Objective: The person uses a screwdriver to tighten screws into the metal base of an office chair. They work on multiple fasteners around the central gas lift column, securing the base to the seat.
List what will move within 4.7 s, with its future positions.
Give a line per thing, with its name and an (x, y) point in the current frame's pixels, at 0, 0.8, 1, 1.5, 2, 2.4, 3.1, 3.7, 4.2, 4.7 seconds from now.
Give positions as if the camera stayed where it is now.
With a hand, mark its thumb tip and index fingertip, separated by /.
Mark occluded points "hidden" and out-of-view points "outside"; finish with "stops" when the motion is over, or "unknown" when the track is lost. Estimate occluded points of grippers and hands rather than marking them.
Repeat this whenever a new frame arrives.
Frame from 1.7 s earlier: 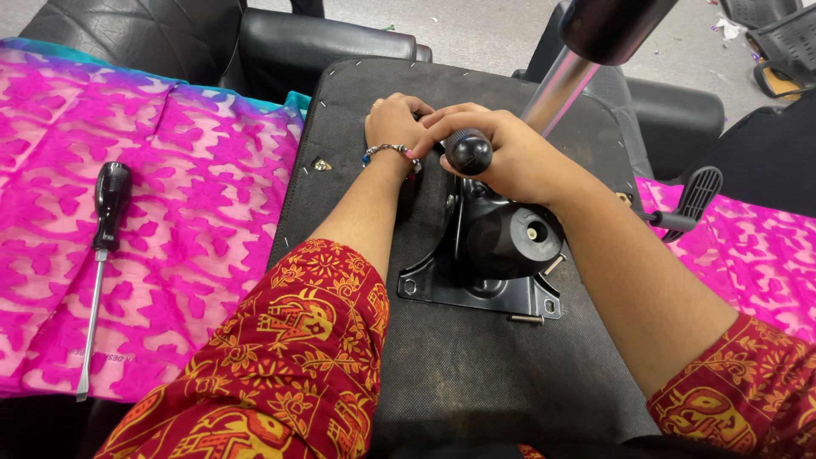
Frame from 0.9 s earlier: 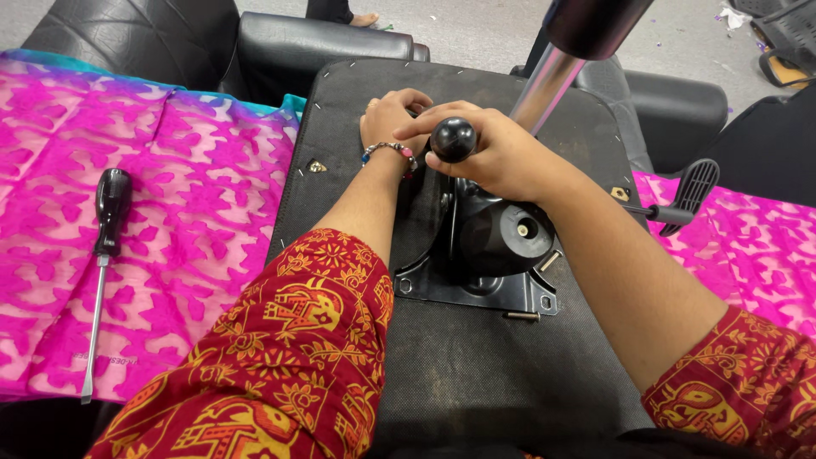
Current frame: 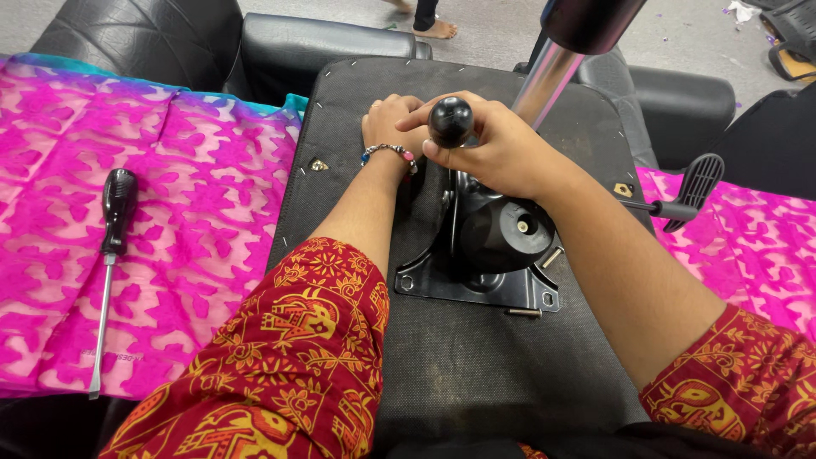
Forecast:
screwdriver with ribbed black handle: (450, 124) (449, 141) (445, 143) (447, 143) (450, 157) (447, 152) stops
left hand: (435, 119)/(423, 114) (423, 112)/(423, 116) (425, 111)/(422, 117) (427, 113)/(415, 121) (427, 117)/(423, 115) (427, 118)/(417, 118) (418, 111)/(416, 116) (421, 117)/(415, 120) (430, 118)/(423, 113) (421, 116)/(419, 116)
right hand: (418, 153)/(402, 128) (423, 164)/(405, 140) (423, 167)/(405, 141) (426, 170)/(408, 145) (451, 169)/(408, 146) (427, 163)/(406, 144) (428, 169)/(403, 142) (434, 167)/(408, 144) (438, 166)/(411, 143) (431, 170)/(409, 144)

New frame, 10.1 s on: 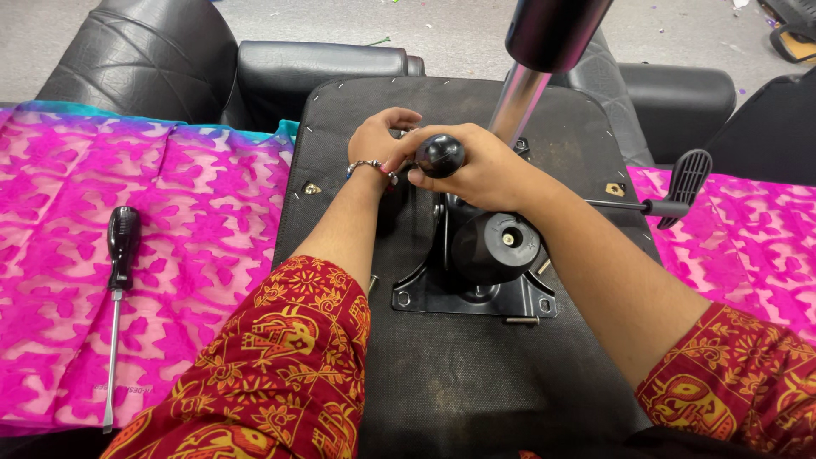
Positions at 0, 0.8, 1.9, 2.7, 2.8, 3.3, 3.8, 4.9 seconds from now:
screwdriver with ribbed black handle: (439, 156) (435, 157) (438, 154) (441, 154) (441, 154) (442, 166) stops
right hand: (404, 184)/(391, 169) (403, 185)/(390, 170) (403, 183)/(390, 167) (406, 183)/(392, 165) (407, 182)/(393, 165) (414, 189)/(397, 177) (418, 196)/(415, 193) (418, 195)/(411, 188)

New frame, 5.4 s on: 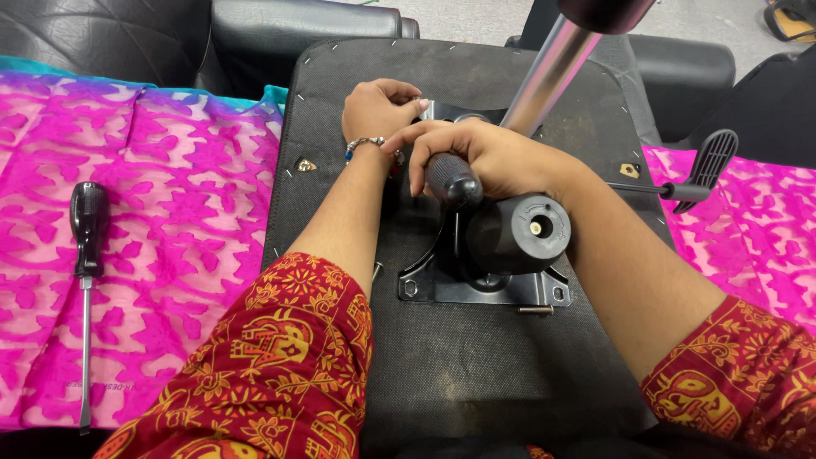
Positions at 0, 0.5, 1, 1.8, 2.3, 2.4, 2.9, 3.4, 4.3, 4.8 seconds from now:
left hand: (424, 100)/(416, 93) (421, 97)/(422, 86) (432, 102)/(422, 99) (429, 101)/(418, 96) (421, 97)/(431, 100) (420, 96)/(430, 99) (430, 100)/(417, 101) (422, 103)/(413, 84) (425, 100)/(434, 98) (433, 100)/(422, 98)

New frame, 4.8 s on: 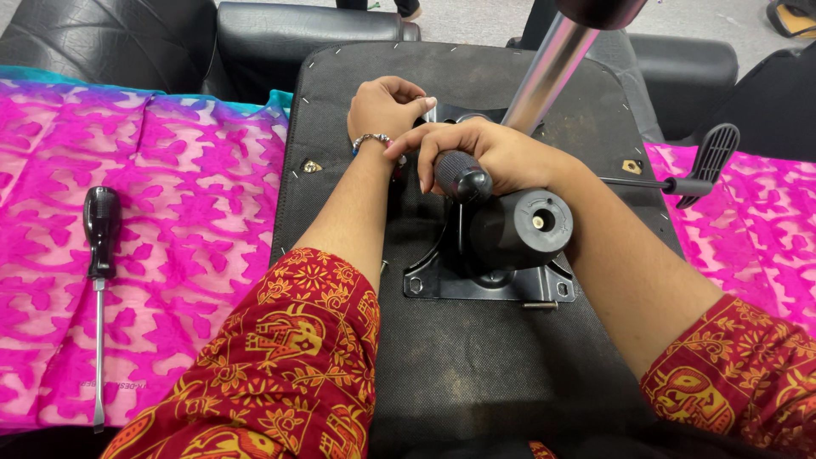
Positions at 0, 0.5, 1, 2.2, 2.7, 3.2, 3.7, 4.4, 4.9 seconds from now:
screwdriver with ribbed black handle: (459, 175) (460, 175) (460, 176) (458, 177) (531, 103) (641, 144) (646, 168) (610, 179) (565, 171)
metal screw: hidden hidden (415, 100) hidden hidden hidden hidden (419, 265) (430, 276)
left hand: (431, 101)/(421, 99) (425, 102)/(425, 98) (435, 104)/(415, 107) (381, 105)/(384, 104) (388, 193)/(382, 190) (424, 216)/(423, 210) (421, 242)/(418, 228) (403, 248)/(404, 237) (466, 315)/(406, 242)
right hand: (431, 197)/(426, 187) (433, 200)/(427, 188) (434, 200)/(426, 190) (441, 200)/(428, 192) (477, 143)/(461, 121) (603, 133)/(569, 126) (600, 161)/(564, 163) (554, 183)/(537, 184) (539, 165)/(533, 172)

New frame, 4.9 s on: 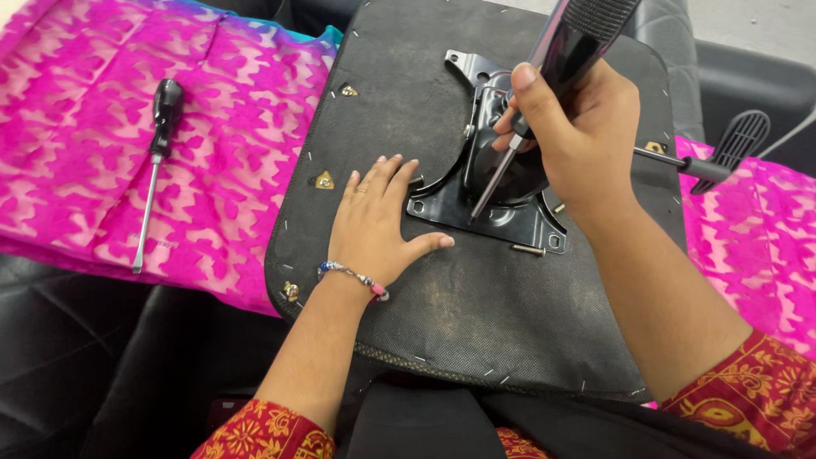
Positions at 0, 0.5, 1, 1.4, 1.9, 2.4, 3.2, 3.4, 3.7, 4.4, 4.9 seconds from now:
screwdriver with ribbed black handle: (551, 83) (564, 82) (578, 89) (556, 88) (539, 96) (468, 95) (302, 179) (285, 201) (270, 216) (238, 221) (162, 242)
metal screw: (416, 181) (420, 189) (425, 196) (406, 201) (385, 202) (364, 204) stops
left hand: (449, 240)/(406, 163) (433, 214)/(415, 184) (410, 201)/(402, 199) (396, 202)/(395, 186) (381, 214)/(395, 192) (335, 175)/(347, 147) (267, 271)/(284, 254) (255, 318)/(273, 291) (268, 322)/(276, 305) (280, 318)/(277, 304) (272, 312)/(272, 288)
right hand: (525, 69)/(523, 85) (535, 79)/(530, 93) (540, 91)/(533, 102) (513, 92)/(511, 108) (500, 87)/(498, 102) (424, 102)/(427, 111) (270, 196)/(277, 206) (247, 226)/(258, 227) (227, 247)/(236, 245) (200, 270)/(219, 251) (150, 320)/(173, 281)

